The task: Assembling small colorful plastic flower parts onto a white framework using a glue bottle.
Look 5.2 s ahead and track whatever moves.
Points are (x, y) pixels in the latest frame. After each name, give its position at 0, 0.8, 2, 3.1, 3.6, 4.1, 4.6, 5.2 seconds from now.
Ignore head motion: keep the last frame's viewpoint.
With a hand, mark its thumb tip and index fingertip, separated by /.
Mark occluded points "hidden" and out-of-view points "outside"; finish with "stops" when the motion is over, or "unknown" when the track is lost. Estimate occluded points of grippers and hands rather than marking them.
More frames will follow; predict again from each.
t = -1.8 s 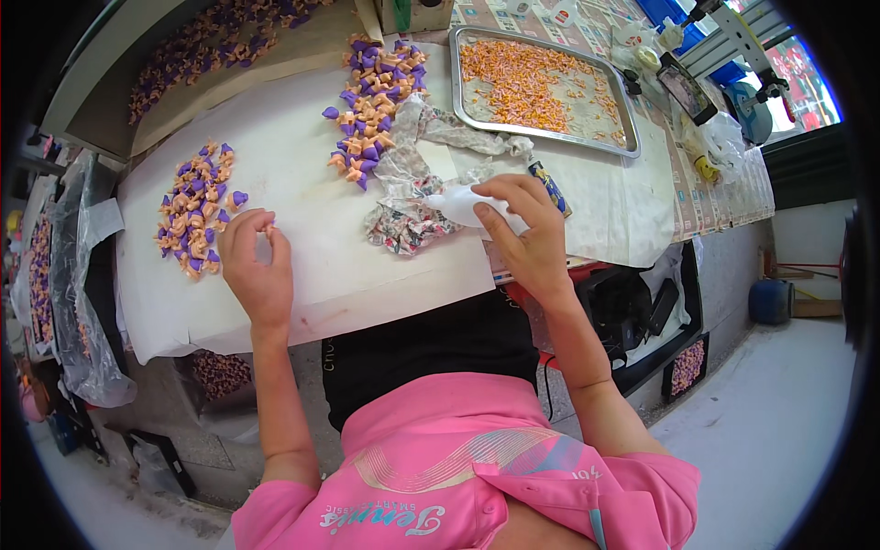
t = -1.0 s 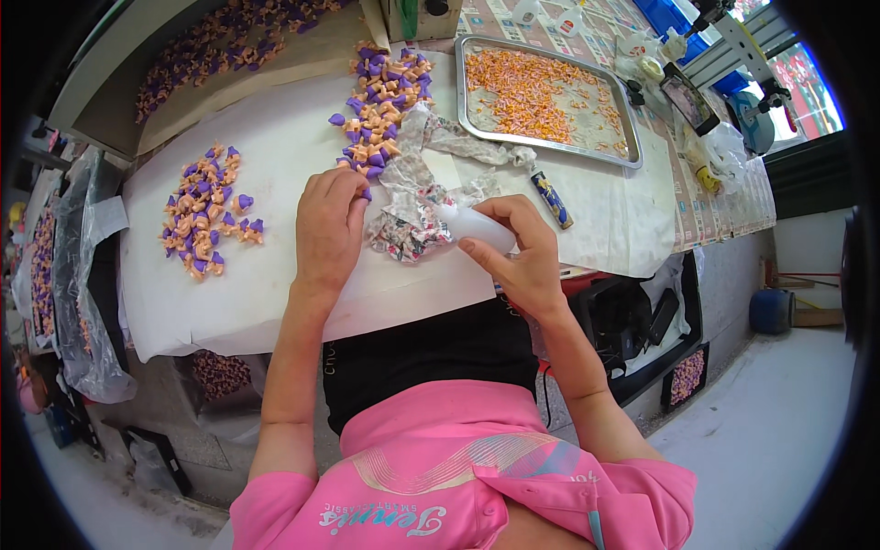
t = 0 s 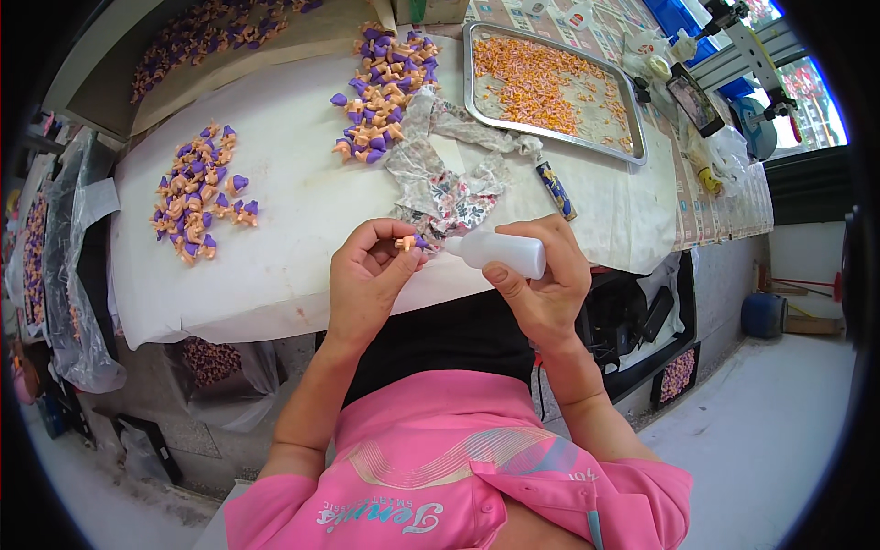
white plastic glue bottle: (498, 252) (499, 252) (485, 201) stops
purple and peach plastic figure: (410, 243) (415, 248) (445, 241) (429, 258) (431, 265) (440, 267) (442, 270) (447, 285)
tiny orange plastic part: hidden hidden hidden (441, 263) (441, 268) (447, 271) (449, 274) (451, 286)
left hand: (415, 249)/(412, 229) (421, 253)/(418, 236) (455, 247)/(450, 227) (438, 266)/(433, 243) (435, 268)/(438, 252) (445, 272)/(444, 251) (443, 276)/(446, 256) (446, 290)/(453, 272)
right hand: (480, 269)/(503, 231) (486, 269)/(507, 235) (536, 89)/(534, 78) (451, 266)/(457, 251) (456, 269)/(467, 267) (463, 273)/(479, 273) (462, 276)/(482, 273) (462, 287)/(490, 284)

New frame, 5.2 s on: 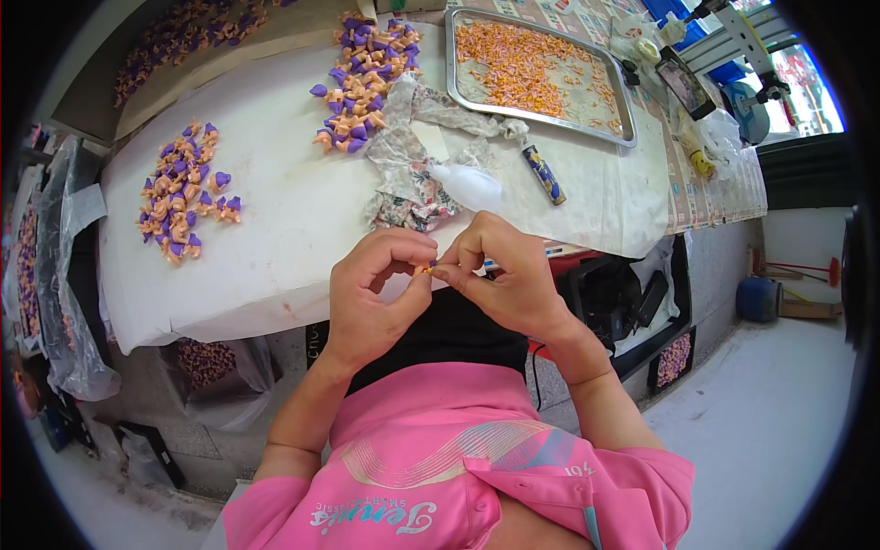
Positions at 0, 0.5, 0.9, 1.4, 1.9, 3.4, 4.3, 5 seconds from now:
white plastic glue bottle: (469, 186) (469, 186) (469, 186) (469, 186) (476, 191) (491, 235) (478, 242) (487, 238)
purple and peach plastic figure: (424, 269) (421, 266) (421, 264) (409, 259) hidden (245, 218) stops
purple and peach plastic figure: (323, 137) (323, 137) (323, 137) (323, 137) (323, 137) (379, 220) (388, 230) (389, 230)
left hand: (425, 275)/(430, 256) (425, 276)/(424, 252) (427, 274)/(427, 253) (424, 274)/(422, 250) (276, 220)/(276, 203) (376, 223)/(379, 204) (384, 235)/(386, 217) (390, 235)/(391, 217)
right hand: (441, 271)/(471, 267) (440, 274)/(446, 251) (439, 271)/(447, 248) (446, 269)/(447, 251) (526, 198)/(528, 178) (483, 258)/(506, 216) (460, 264)/(484, 226) (475, 258)/(498, 221)

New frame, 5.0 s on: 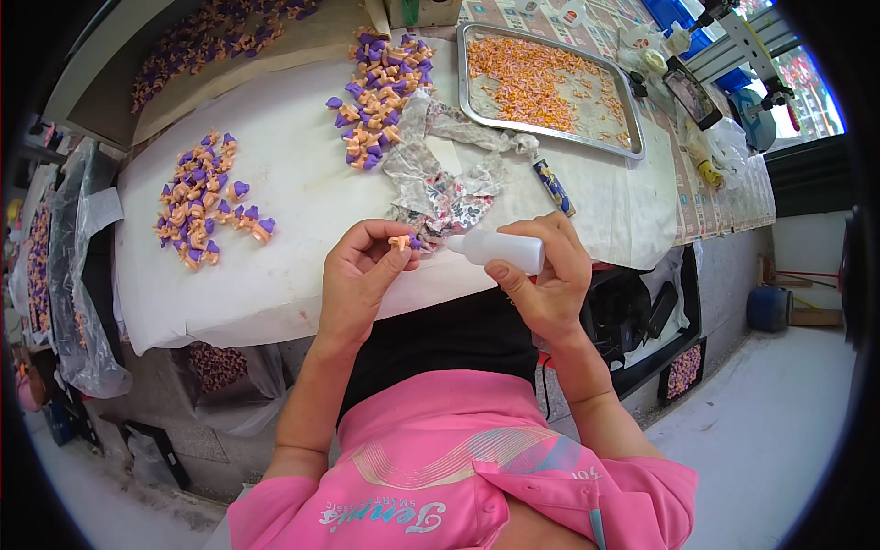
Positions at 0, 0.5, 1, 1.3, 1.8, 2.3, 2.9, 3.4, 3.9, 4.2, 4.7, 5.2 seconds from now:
white plastic glue bottle: (498, 250) (477, 207) (481, 200) stops
purple and peach plastic figure: (404, 242) (424, 238) (422, 254) (406, 259) (420, 252) (440, 272) (438, 273) (440, 278) (440, 288) (443, 288) (447, 288) (450, 285)
tiny orange plastic part: hidden hidden hidden hidden (446, 256) (450, 276) (444, 277) (446, 283) (446, 286) (446, 288) hidden hidden
left hand: (407, 246)/(408, 230) (421, 246)/(419, 226) (419, 260)/(417, 240) (404, 266)/(403, 246) (418, 255)/(418, 236) (444, 274)/(446, 254) (439, 276)/(443, 260) (442, 281)/(445, 265) (444, 295)/(451, 273) (444, 291)/(452, 273) (445, 293)/(450, 276) (448, 290)/(455, 270)
right hand: (484, 268)/(505, 234) (519, 196)/(522, 177) (525, 81)/(524, 76) (515, 70)/(517, 68) (455, 264)/(452, 249) (458, 280)/(465, 264) (454, 280)/(467, 272) (457, 286)/(470, 275) (457, 287)/(478, 280) (456, 290)/(477, 285) (460, 293)/(466, 278) (465, 292)/(469, 275)

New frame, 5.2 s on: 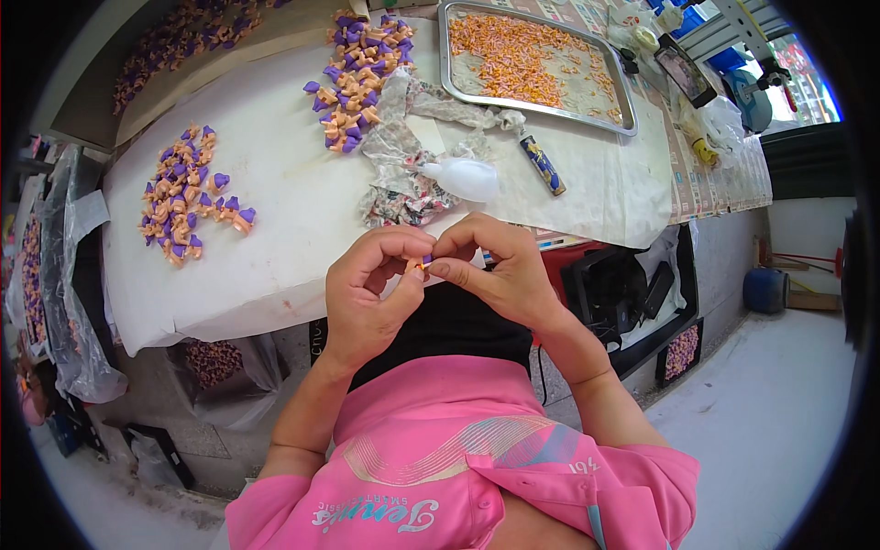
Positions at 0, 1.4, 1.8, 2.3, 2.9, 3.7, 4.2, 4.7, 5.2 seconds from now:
white plastic glue bottle: (463, 179) (463, 179) (463, 179) (461, 175) (473, 184) (486, 198) (493, 230) (484, 233) (481, 236)
purple and peach plastic figure: (418, 264) (405, 259) (371, 250) (224, 205) (227, 191) (232, 174) stops
purple and peach plastic figure: (314, 88) (314, 88) (314, 88) (314, 88) (312, 83) (330, 170) (378, 221) (385, 223) (386, 224)
left hand: (418, 270)/(424, 247) (408, 273)/(408, 245) (370, 256)/(369, 235) (226, 199)/(221, 178) (285, 89)/(300, 57) (338, 163)/(334, 143) (361, 220)/(356, 200) (376, 223)/(370, 203) (380, 224)/(374, 204)
right hand: (437, 271)/(441, 253) (426, 270)/(427, 253) (417, 258)/(419, 242) (472, 174)/(478, 144) (477, 196)/(492, 163) (491, 206)/(502, 174) (457, 239)/(480, 197) (447, 245)/(474, 201) (449, 244)/(471, 205)

